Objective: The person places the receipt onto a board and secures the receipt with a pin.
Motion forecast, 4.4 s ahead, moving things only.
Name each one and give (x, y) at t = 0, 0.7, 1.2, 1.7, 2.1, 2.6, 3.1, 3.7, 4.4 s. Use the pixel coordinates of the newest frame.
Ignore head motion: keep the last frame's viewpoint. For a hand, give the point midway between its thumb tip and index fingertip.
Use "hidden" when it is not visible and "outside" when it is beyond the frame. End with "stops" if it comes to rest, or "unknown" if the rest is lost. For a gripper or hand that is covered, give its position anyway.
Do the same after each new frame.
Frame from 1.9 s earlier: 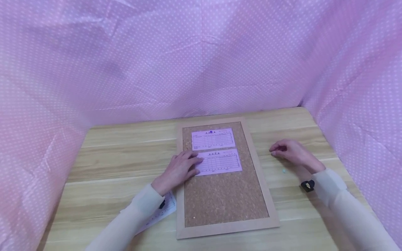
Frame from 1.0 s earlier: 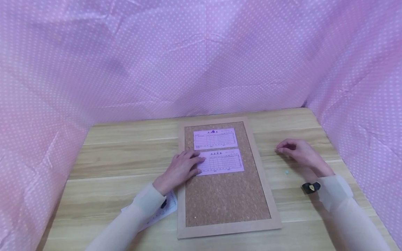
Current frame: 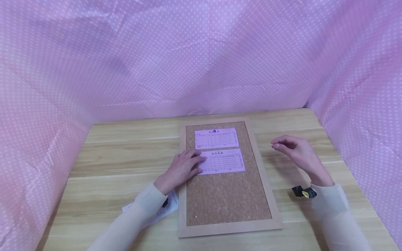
small pale pink push pin: (272, 146) (264, 145) (255, 146) (241, 146) (232, 146) (225, 147) (220, 150) stops
right hand: (273, 145) (265, 145) (256, 146) (241, 146) (233, 146) (226, 148) (220, 150) stops

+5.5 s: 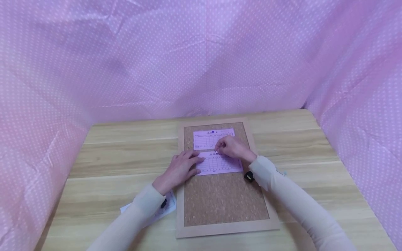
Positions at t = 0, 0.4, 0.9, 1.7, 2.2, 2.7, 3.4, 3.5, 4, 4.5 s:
left hand: (201, 166) (201, 166) (200, 166) (201, 166) (201, 166) (200, 166) (195, 163) (193, 164) (178, 169) (159, 174)
right hand: (216, 153) (216, 153) (216, 152) (218, 152) (217, 153) (220, 153) (235, 150) (236, 150) (242, 156) (247, 163)

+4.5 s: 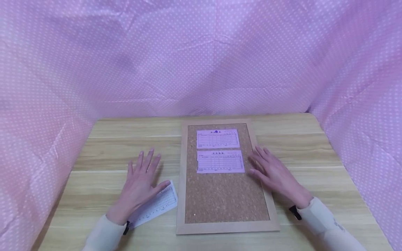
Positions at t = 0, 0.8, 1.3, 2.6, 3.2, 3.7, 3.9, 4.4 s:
white paper receipt: (153, 205) (153, 205) (146, 209) (138, 198) (140, 202) (138, 201) (141, 200) (155, 198)
left hand: (162, 171) (143, 184) (138, 192) (131, 191) (131, 192) (132, 189) (136, 188) (149, 181)

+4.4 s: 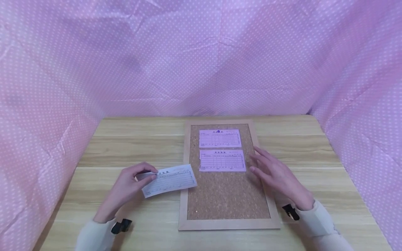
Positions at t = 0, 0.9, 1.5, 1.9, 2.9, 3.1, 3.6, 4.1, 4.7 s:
white paper receipt: (168, 180) (196, 173) (207, 171) (211, 172) (218, 171) (220, 172) (221, 178) (222, 183) (224, 186)
left hand: (153, 177) (178, 171) (190, 169) (196, 168) (191, 161) (191, 164) (192, 169) (196, 173) (200, 176)
right hand: (251, 163) (242, 162) (232, 163) (233, 161) (241, 165) (242, 165) (243, 171) (242, 176) (244, 179)

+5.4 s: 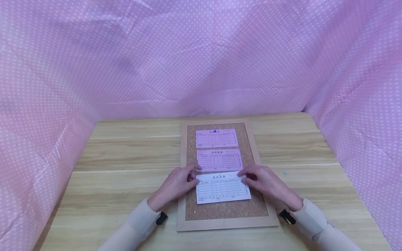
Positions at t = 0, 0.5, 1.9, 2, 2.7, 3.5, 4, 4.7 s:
left hand: (198, 177) (199, 177) (201, 193) stops
right hand: (240, 180) (240, 180) (238, 182) (238, 182) (241, 180) (268, 165) (282, 166) (286, 170)

